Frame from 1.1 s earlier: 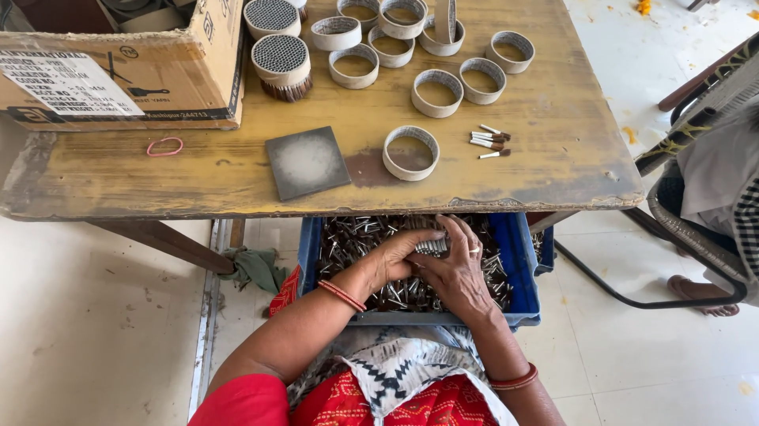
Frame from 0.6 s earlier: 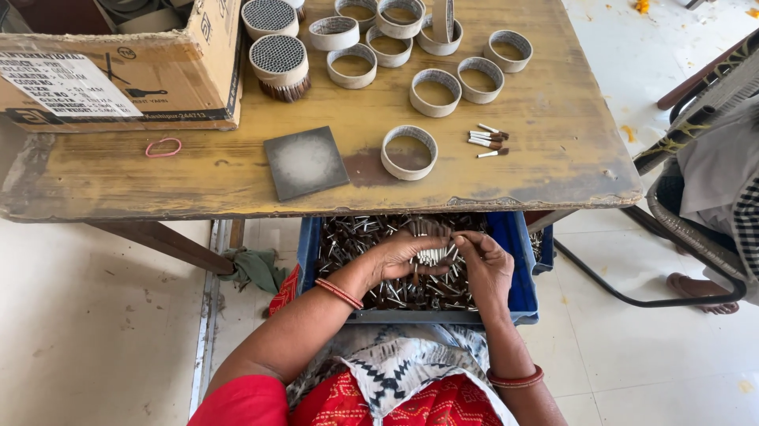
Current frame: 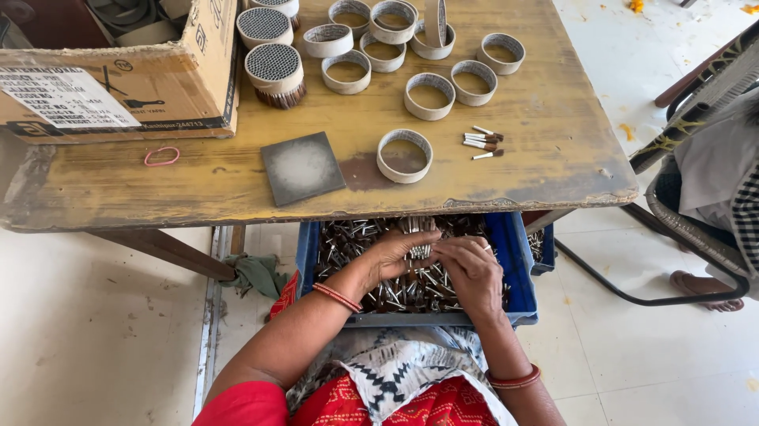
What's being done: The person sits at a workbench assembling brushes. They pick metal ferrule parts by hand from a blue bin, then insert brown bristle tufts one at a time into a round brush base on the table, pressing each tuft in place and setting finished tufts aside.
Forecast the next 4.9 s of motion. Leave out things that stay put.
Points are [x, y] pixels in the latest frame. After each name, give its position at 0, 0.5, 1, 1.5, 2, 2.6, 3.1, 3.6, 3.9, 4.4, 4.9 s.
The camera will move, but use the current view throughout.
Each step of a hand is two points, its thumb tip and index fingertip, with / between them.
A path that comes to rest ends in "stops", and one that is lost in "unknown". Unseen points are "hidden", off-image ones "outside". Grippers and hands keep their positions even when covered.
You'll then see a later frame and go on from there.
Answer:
bundle of brown bristle tufts with metal ferrules: [419, 241] [424, 241] [424, 249] [425, 261] [439, 256] [431, 251] [427, 244] [425, 240] [426, 240] [436, 237] [429, 236]
left hand: [435, 235]/[437, 234] [436, 236]/[441, 236] [445, 254]/[452, 243] [440, 272]/[451, 258] [445, 273]/[453, 215] [435, 269]/[438, 208] [436, 262]/[438, 250] [438, 253]/[440, 239] [438, 235]/[446, 230] [432, 249]/[432, 226] [432, 246]/[432, 239]
right hand: [442, 253]/[439, 242] [442, 256]/[434, 244] [446, 245]/[449, 227] [411, 279]/[421, 227] [443, 241]/[445, 233] [436, 250]/[433, 242] [430, 265]/[425, 254] [435, 253]/[440, 235] [449, 247]/[452, 237] [425, 261]/[422, 246] [421, 263]/[421, 251]

